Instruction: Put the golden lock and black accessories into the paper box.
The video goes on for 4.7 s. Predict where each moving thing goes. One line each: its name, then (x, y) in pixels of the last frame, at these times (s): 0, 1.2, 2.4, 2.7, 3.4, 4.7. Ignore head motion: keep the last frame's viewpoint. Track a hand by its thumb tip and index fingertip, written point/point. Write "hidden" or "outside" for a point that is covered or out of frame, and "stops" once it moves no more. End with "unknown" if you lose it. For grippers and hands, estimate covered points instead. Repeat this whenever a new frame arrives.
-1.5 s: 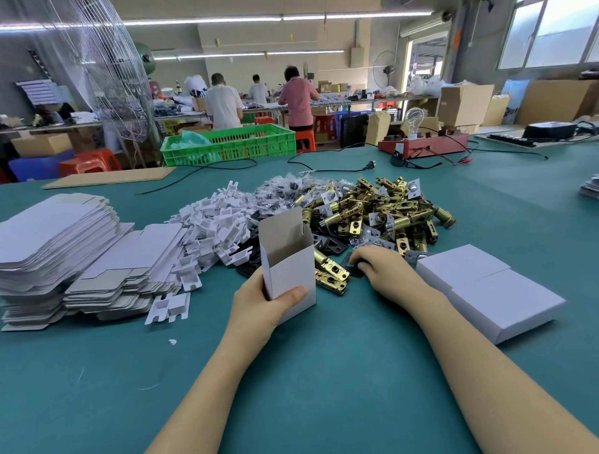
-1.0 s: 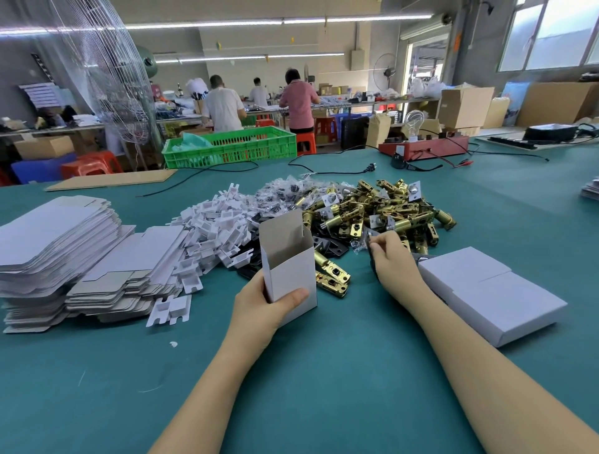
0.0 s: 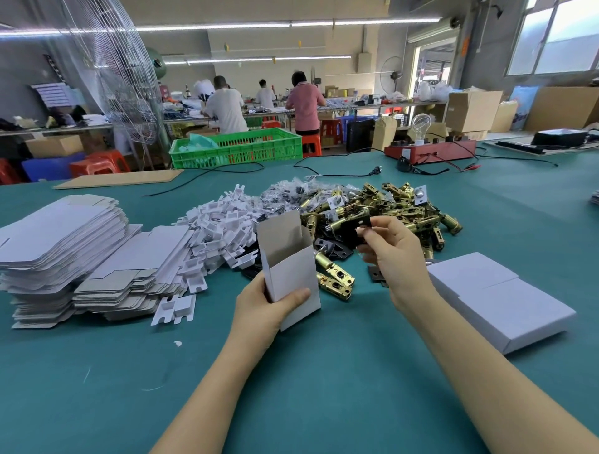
white paper box: (291, 275) (257, 268) (279, 273) (294, 268) (302, 277) (304, 277)
golden lock latch: (334, 271) (329, 268) (338, 245) (361, 206) (306, 226) (316, 240)
left hand: (310, 291)/(292, 267) (274, 271)/(260, 268) (295, 281)/(283, 264) (306, 292)/(296, 265) (315, 297)/(307, 276) (317, 298)/(310, 275)
right hand: (364, 230)/(363, 223) (340, 273)/(344, 272) (352, 250)/(362, 274) (382, 210)/(378, 235) (319, 182)/(324, 218) (305, 239)/(345, 234)

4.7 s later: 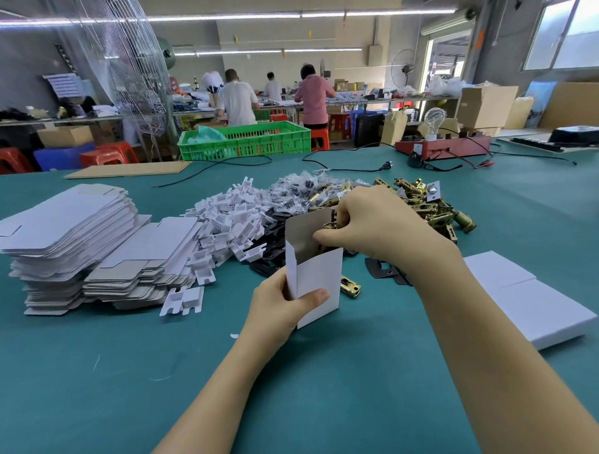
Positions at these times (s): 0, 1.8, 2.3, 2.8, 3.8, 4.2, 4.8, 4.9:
white plastic insert: (173, 301) (173, 301) (173, 300) (231, 199) (377, 168) (350, 190) hidden hidden
right hand: (316, 233)/(358, 229) (199, 279)/(195, 276) (176, 301)/(180, 294) (251, 196)/(240, 205) (381, 179)/(385, 171) (359, 184)/(359, 176) (303, 241)/(286, 242) (304, 239)/(287, 238)

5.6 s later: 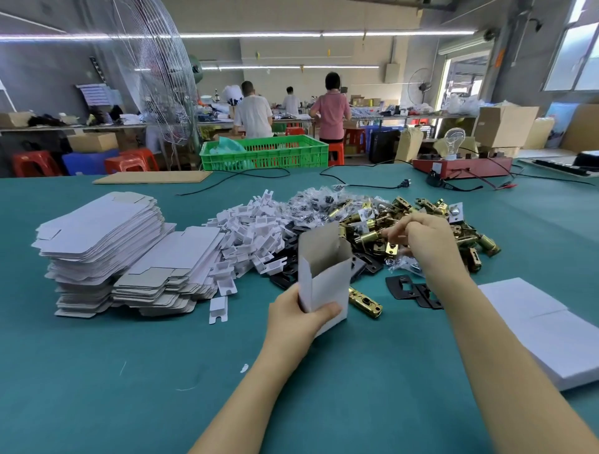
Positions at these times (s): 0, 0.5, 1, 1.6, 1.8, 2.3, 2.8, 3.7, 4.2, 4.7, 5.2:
white paper box: (326, 283) (278, 266) (286, 268) (340, 288) (342, 288) (339, 290) (337, 292) (336, 288) (332, 291) (332, 287) (312, 283)
black strike plate: hidden (319, 261) (346, 238) (392, 199) (382, 212) (366, 226) (349, 227) (358, 219) (326, 257) hidden hidden
left hand: (338, 304)/(329, 286) (294, 280)/(286, 284) (302, 283)/(292, 281) (352, 314)/(341, 291) (351, 317)/(344, 294) (351, 317)/(344, 293) (350, 316)/(343, 290) (350, 315)/(343, 291) (348, 313)/(339, 292) (349, 312)/(340, 290) (336, 298)/(323, 283)
right hand: (410, 237)/(389, 237) (336, 260)/(324, 254) (336, 256)/(338, 262) (400, 202)/(400, 197) (394, 214)/(391, 206) (377, 218)/(376, 218) (356, 213)/(352, 206) (360, 183)/(363, 209) (335, 238)/(328, 262) (355, 215)/(353, 234) (407, 218)/(405, 237)

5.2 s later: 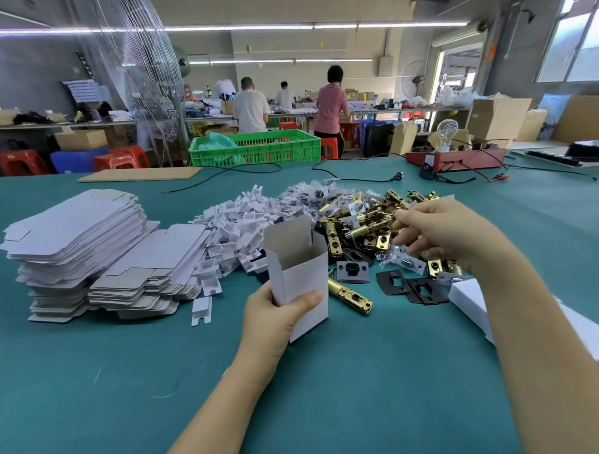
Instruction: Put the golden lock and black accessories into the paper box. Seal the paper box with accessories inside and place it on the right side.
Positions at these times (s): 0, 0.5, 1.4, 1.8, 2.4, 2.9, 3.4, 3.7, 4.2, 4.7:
white paper box: (299, 281) (296, 281) (307, 278) (311, 281) (315, 288) (313, 286) (323, 288) stops
small clear bag of screws: hidden hidden hidden (341, 208) (320, 259) hidden hidden hidden hidden hidden
left hand: (323, 296)/(310, 281) (321, 296)/(307, 278) (327, 301)/(316, 273) (333, 307)/(324, 284) (335, 306)/(332, 280) (333, 304)/(328, 281) (342, 294)/(330, 269) (298, 259)/(319, 260) (307, 267)/(321, 270) (304, 264)/(291, 251)
right hand: (397, 211)/(394, 231) (348, 215)/(348, 217) (307, 217)/(306, 223) (352, 205)/(355, 197) (320, 245)/(316, 241) (339, 210)/(342, 218) (347, 252)/(321, 257) (349, 262)/(316, 265) (346, 259)/(310, 262) (349, 256)/(313, 261)

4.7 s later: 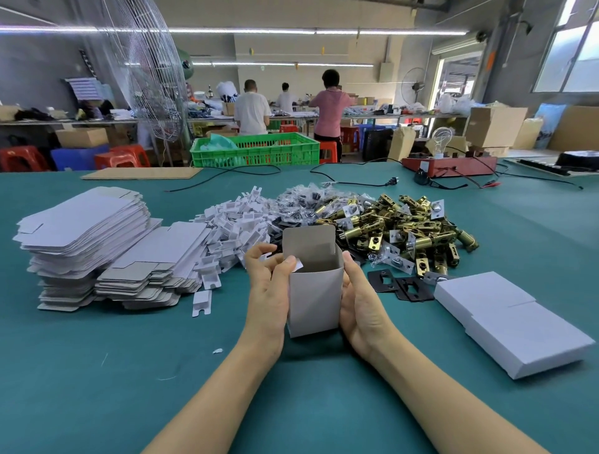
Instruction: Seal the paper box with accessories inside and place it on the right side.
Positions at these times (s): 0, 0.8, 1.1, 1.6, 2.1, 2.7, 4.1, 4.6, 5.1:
left hand: (299, 259)/(286, 247) (298, 261)/(294, 238) (297, 258)/(307, 246) (304, 260)/(314, 264) (293, 265)/(299, 254) (293, 262)/(305, 255) (300, 272)/(307, 265) (304, 277)/(307, 265) (310, 279)/(308, 270)
right hand: (340, 254)/(307, 258) (329, 260)/(313, 259) (330, 253)/(323, 242) (336, 253)/(325, 260) (325, 267)/(318, 254) (324, 265)/(318, 258) (332, 262)/(322, 260) (326, 268)/(323, 262) (322, 274)/(323, 262)

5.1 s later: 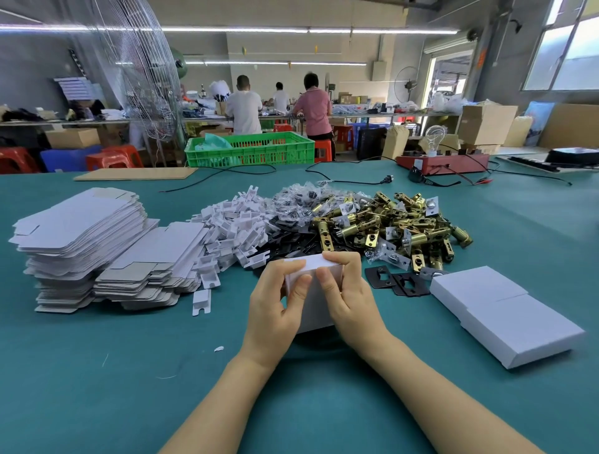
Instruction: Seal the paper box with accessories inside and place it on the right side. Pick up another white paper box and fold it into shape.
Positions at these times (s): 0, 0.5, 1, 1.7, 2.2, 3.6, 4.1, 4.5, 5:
white paper box: (314, 292) (306, 288) (306, 306) (586, 387) (560, 374) (576, 381) stops
flat white box blank: (153, 252) (153, 252) (153, 252) (153, 252) (153, 252) (153, 252) (164, 245) (162, 244) (315, 237)
left hand: (310, 275)/(308, 267) (297, 268)/(295, 280) (296, 277)/(300, 285) (305, 272)/(313, 292) (306, 274)/(313, 293) (287, 267)/(297, 277) (186, 250)/(164, 244) (155, 259)/(161, 263) (301, 263)/(300, 269)
right hand: (321, 271)/(322, 259) (311, 274)/(319, 262) (294, 349)/(291, 269) (539, 398)/(584, 321) (503, 366)/(568, 323) (357, 279)/(360, 295) (359, 278)/(357, 291) (359, 277)/(357, 290) (350, 258)/(345, 283)

